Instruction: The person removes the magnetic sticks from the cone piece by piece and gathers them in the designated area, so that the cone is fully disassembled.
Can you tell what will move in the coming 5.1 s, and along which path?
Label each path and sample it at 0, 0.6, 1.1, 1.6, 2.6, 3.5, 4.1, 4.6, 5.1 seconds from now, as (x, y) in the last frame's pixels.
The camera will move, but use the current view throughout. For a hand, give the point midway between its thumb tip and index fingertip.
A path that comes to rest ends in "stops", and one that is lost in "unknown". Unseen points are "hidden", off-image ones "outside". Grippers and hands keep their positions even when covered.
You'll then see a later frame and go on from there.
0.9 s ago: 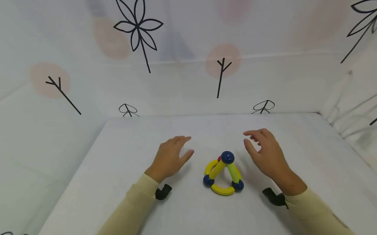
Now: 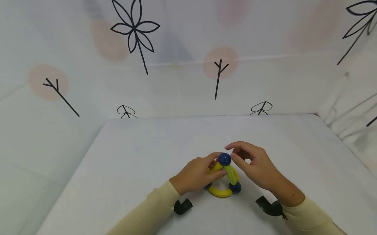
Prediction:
blue magnetic ball: (224, 159) (221, 160) (221, 160) (221, 160) (224, 156) (243, 151) (243, 153) (240, 153) (238, 152)
lime green magnetic stick: (231, 175) (231, 175) (231, 175) (231, 175) (225, 175) stops
straight yellow magnetic stick: (216, 168) (214, 168) (214, 168) (214, 168) (214, 166) (212, 167) (212, 167) (211, 167) (208, 166)
right hand: (234, 153) (225, 158) (223, 161) (224, 161) (227, 156) (245, 152) (245, 153) (244, 153) (241, 155)

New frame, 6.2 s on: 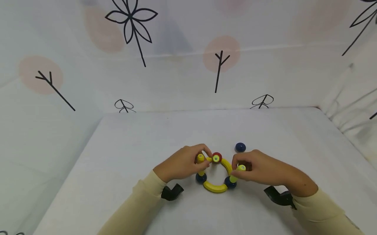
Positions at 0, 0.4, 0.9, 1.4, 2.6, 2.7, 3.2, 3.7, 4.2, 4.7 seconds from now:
lime green magnetic stick: (216, 159) (216, 159) (216, 159) (216, 159) (217, 153) (217, 153) (224, 147) (226, 146) (224, 146) (255, 134)
lime green magnetic stick: (237, 174) (239, 180) (242, 182) (240, 181) (250, 187) stops
straight yellow magnetic stick: (201, 164) (193, 168) (192, 173) hidden (192, 179) stops
left hand: (216, 163) (203, 171) (199, 178) (205, 175) (221, 156) stops
right hand: (238, 175) (246, 180) (247, 188) (242, 183) (222, 155) (224, 154) (233, 145) (235, 144) (236, 140) (264, 122)

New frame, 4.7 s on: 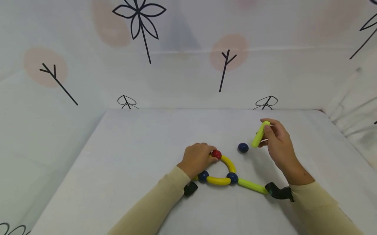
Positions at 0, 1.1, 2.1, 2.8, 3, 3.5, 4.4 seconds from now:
lime green magnetic stick: (260, 134) (262, 146) stops
left hand: (222, 156) (223, 156) (222, 157) (235, 158) (239, 169) (240, 179) (241, 182)
right hand: (269, 122) (266, 143) (267, 137) (255, 154) (252, 173) (251, 187) (251, 189)

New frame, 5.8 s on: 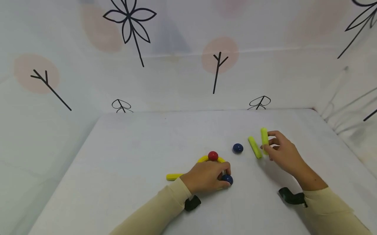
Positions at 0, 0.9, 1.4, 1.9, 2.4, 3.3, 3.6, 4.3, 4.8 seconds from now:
lime green magnetic stick: (265, 141) (263, 146) (261, 147) stops
straight yellow magnetic stick: (175, 177) (175, 177) (175, 177) (175, 177) (175, 177) (184, 159) (188, 151) (195, 153) (203, 153)
ring of curved yellow sticks with blue and red balls: (213, 172) (213, 171) (213, 172) (213, 171) (213, 172) (210, 178) (210, 183) (206, 183) (202, 186)
left hand: (235, 183) (235, 182) (235, 182) (235, 182) (236, 184) (223, 195) (209, 178) (202, 172) (205, 169)
right hand: (269, 140) (269, 147) (268, 148) (267, 148) (266, 143) (224, 169) (225, 174) (214, 159) (211, 159)

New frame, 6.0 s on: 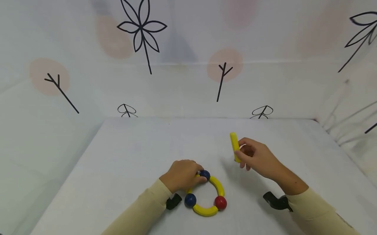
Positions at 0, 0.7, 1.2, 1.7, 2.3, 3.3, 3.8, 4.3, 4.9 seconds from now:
straight yellow magnetic stick: (236, 148) (270, 138) (269, 148) (266, 153) stops
right hand: (240, 153) (276, 143) (279, 153) (274, 154) (274, 153) (234, 161) (220, 180) (222, 183) (223, 183)

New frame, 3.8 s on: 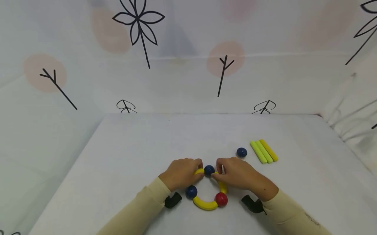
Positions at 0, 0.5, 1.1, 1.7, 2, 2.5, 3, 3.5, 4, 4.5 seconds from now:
ring of curved yellow sticks with blue and red balls: (208, 189) (209, 191) (210, 190) (210, 185) (209, 183) (210, 183) (211, 181) (209, 180) (209, 182) (210, 188)
left hand: (208, 175) (211, 175) (208, 174) (202, 166) (203, 165) (205, 165) (207, 172) (203, 167) (206, 168) (211, 172)
right hand: (221, 177) (223, 181) (224, 181) (232, 179) (228, 174) (224, 170) (227, 171) (230, 185) (225, 175) (224, 173)

